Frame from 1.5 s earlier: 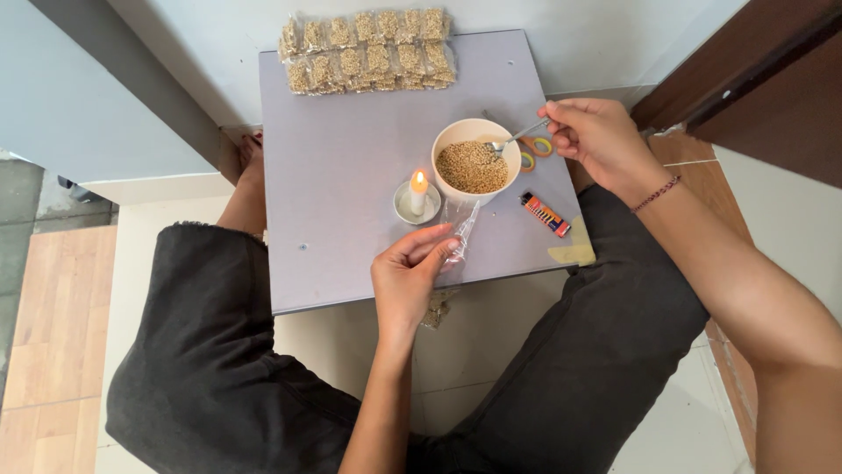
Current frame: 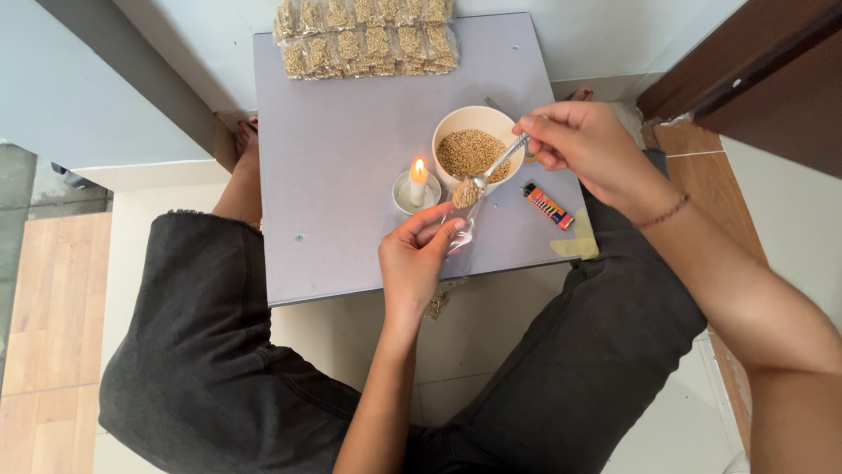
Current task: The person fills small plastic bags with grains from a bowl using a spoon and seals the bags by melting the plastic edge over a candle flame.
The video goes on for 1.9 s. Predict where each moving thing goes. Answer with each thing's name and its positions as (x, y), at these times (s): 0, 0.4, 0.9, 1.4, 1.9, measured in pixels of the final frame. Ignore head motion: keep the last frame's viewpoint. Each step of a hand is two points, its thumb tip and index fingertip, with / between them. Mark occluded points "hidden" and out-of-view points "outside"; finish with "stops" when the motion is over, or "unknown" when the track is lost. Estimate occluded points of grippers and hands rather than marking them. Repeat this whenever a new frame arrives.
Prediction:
metal spoon: (499, 162) (486, 206) (512, 147) (501, 152) (501, 152)
clear plastic bag strip: (457, 244) (457, 253) (452, 261) (473, 267) (477, 262)
left hand: (466, 220)/(453, 206) (457, 218)/(462, 200) (439, 219)/(453, 209) (461, 243)/(481, 234) (513, 261)/(510, 229)
right hand: (524, 121)/(517, 127) (495, 187)/(487, 198) (537, 130)/(533, 130) (466, 294)/(450, 265) (481, 253)/(473, 240)

